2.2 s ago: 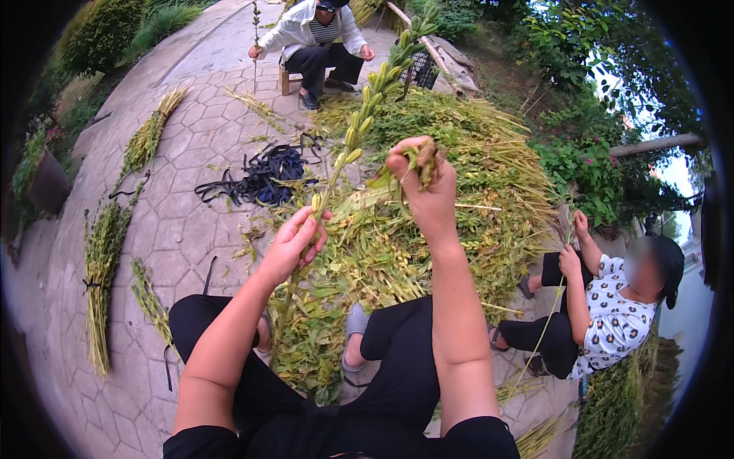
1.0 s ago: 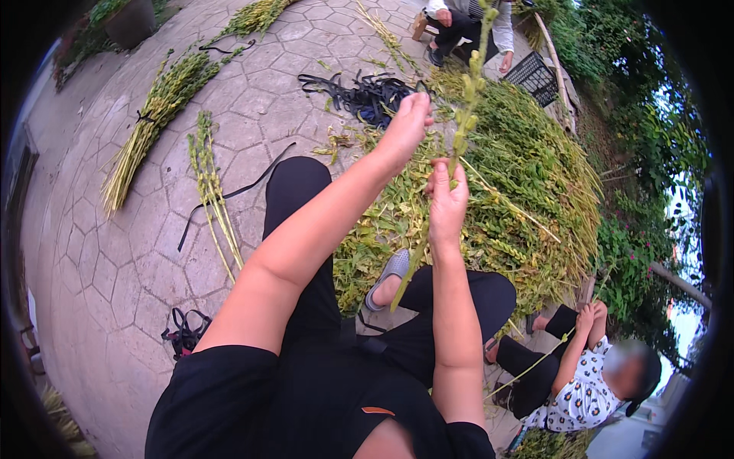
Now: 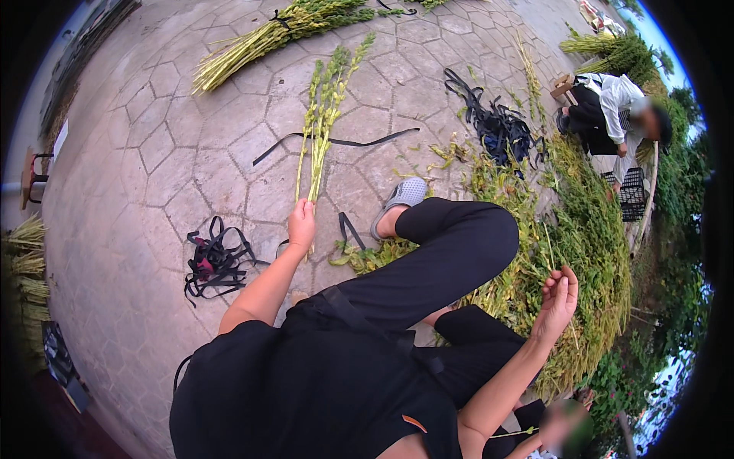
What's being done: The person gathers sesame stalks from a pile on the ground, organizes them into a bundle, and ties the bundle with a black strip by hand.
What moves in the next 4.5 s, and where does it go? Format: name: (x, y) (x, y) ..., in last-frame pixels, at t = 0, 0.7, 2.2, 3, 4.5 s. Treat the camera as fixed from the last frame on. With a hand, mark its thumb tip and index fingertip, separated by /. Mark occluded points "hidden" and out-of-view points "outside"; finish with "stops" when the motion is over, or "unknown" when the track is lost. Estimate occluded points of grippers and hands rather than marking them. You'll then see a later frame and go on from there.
sesame stalk with pods: (323, 132) (325, 151) hidden hidden hidden
sesame stalk with pods: hidden hidden hidden (485, 307) (578, 217)
left hand: (308, 202)/(312, 203) (300, 221)/(296, 223) (330, 152)/(326, 151) (581, 229)/(581, 232) (596, 196)/(595, 195)
right hand: (567, 278)/(565, 266) (546, 294)/(546, 282) (473, 349)/(474, 347) (463, 337)/(470, 335) (606, 239)/(606, 228)

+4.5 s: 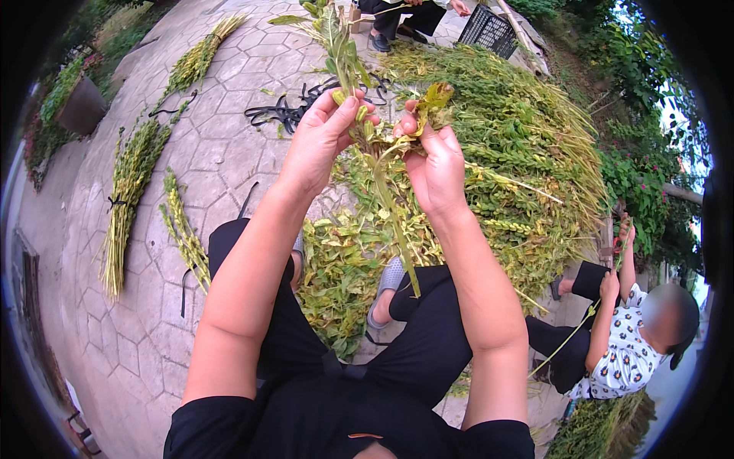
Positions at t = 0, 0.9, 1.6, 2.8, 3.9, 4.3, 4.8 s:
sesame stalk with pods: (365, 135) (332, 144) (303, 120) (377, 134) (358, 122) (377, 135) (372, 131)
left hand: (354, 98)/(364, 94) (319, 92)/(340, 89) (283, 83)/(293, 78) (385, 149)/(383, 144) (360, 127)/(367, 130) (374, 142)/(381, 154) (377, 149)/(375, 147)
right hand: (420, 116)/(408, 106) (373, 181)/(371, 171) (437, 178)/(446, 166) (447, 114)/(435, 110) (384, 179)/(388, 149) (391, 157)/(388, 139) (413, 175)/(413, 136)

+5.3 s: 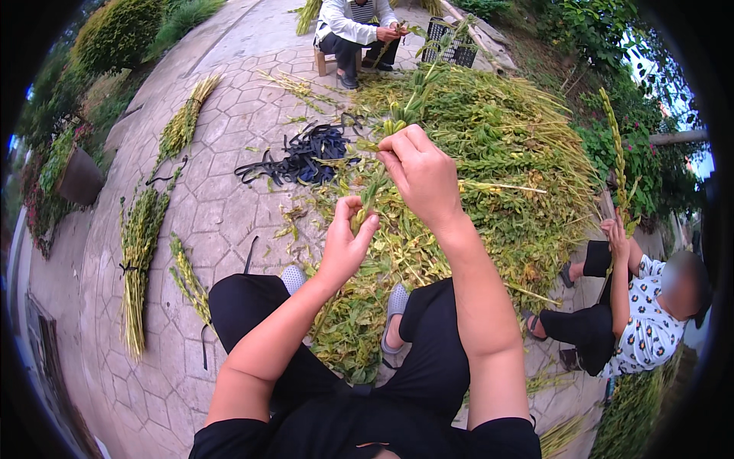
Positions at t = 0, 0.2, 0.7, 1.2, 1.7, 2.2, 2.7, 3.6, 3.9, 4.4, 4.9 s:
sesame stalk with pods: (370, 197) (359, 191) (377, 199) (371, 204) (376, 210) (370, 205) (366, 196) (376, 206) (374, 205) (379, 209) (380, 209)
left hand: (374, 217)/(365, 202) (362, 206)/(356, 192) (364, 217)/(368, 200) (370, 217)/(372, 204) (373, 226)/(371, 210) (368, 214)/(374, 206) (367, 213)/(364, 212) (372, 217)/(365, 214) (373, 220)/(365, 214) (378, 222)/(370, 214) (377, 225)/(369, 218)
right hand: (383, 157)/(387, 151) (358, 196)/(359, 190) (435, 121)/(428, 127) (411, 154)/(414, 154) (444, 128)/(441, 127) (401, 159)/(400, 151) (393, 164)/(395, 158) (425, 136)/(424, 135) (432, 139)/(437, 133) (477, 126)/(485, 101) (469, 138)/(468, 119)

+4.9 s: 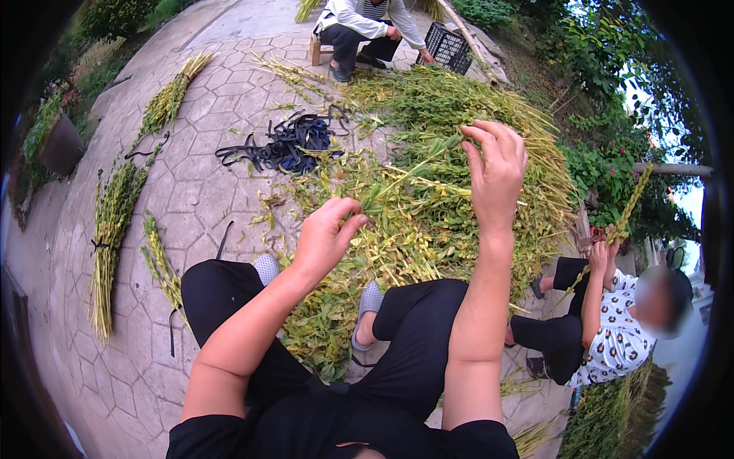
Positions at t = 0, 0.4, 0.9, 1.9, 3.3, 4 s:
sesame stalk with pods: (368, 204) (368, 205) (375, 208) (361, 199) (122, 251) (183, 315)
left hand: (363, 220)/(356, 212) (364, 220)/(357, 212) (368, 224)/(362, 216) (358, 211)/(356, 211) (101, 217)/(117, 202) (210, 350)/(216, 348)
right hand: (467, 144)/(469, 125) (463, 145)/(471, 125) (478, 147)/(482, 143) (476, 133)/(459, 134) (464, 144)/(447, 132) (418, 185)/(410, 177)

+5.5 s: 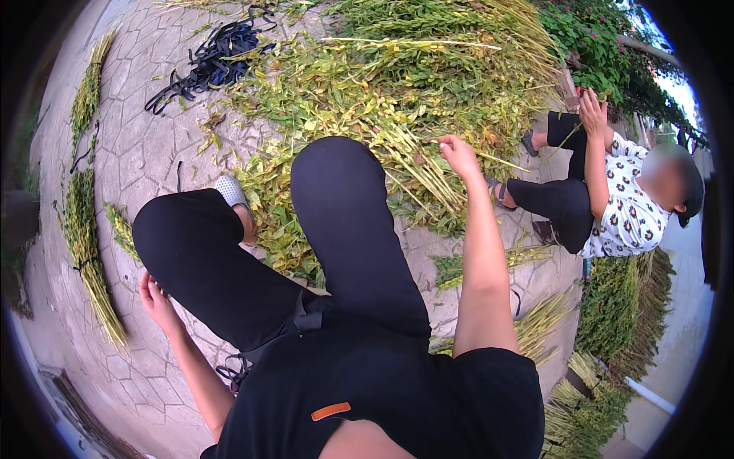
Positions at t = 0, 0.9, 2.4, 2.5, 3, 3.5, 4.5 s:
sesame stalk with pods: hidden (346, 68) (257, 16) (251, 14) (236, 17) (258, 23) (290, 25)
left hand: (153, 285)/(153, 275) (305, 75)/(304, 72) (253, 47)/(271, 49) (247, 48)/(266, 48) (235, 50)/(251, 46) (250, 60)/(265, 58) (266, 74)/(280, 70)
right hand: (438, 145)/(438, 141) (405, 153)/(399, 149) outside outside (267, 45)/(284, 46) outside outside

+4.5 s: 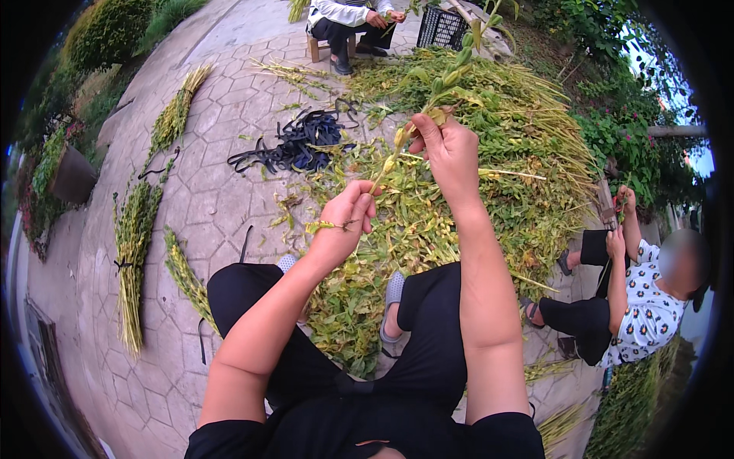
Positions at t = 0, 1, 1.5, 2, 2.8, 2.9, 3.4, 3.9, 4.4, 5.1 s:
sesame stalk with pods: (392, 158) (373, 149) (399, 160) (365, 166) (386, 177) (387, 178) (397, 194) (390, 186) (384, 184) (390, 194)
left hand: (368, 195)/(378, 194) (368, 188)/(378, 189) (379, 202)/(377, 189) (361, 178)/(367, 180) (377, 194)/(384, 198) (377, 195)/(384, 199) (388, 207)/(392, 213) (383, 200)/(384, 203) (379, 199)/(380, 203) (381, 208)/(381, 210)
right hand: (410, 121)/(416, 128) (418, 141)/(411, 137) (419, 112)/(422, 123) (366, 171)/(375, 183) (475, 104)/(468, 104) (481, 103)/(472, 101) (491, 104)/(482, 103) (445, 111)/(447, 114) (448, 124)/(441, 124) (494, 110)/(487, 108)

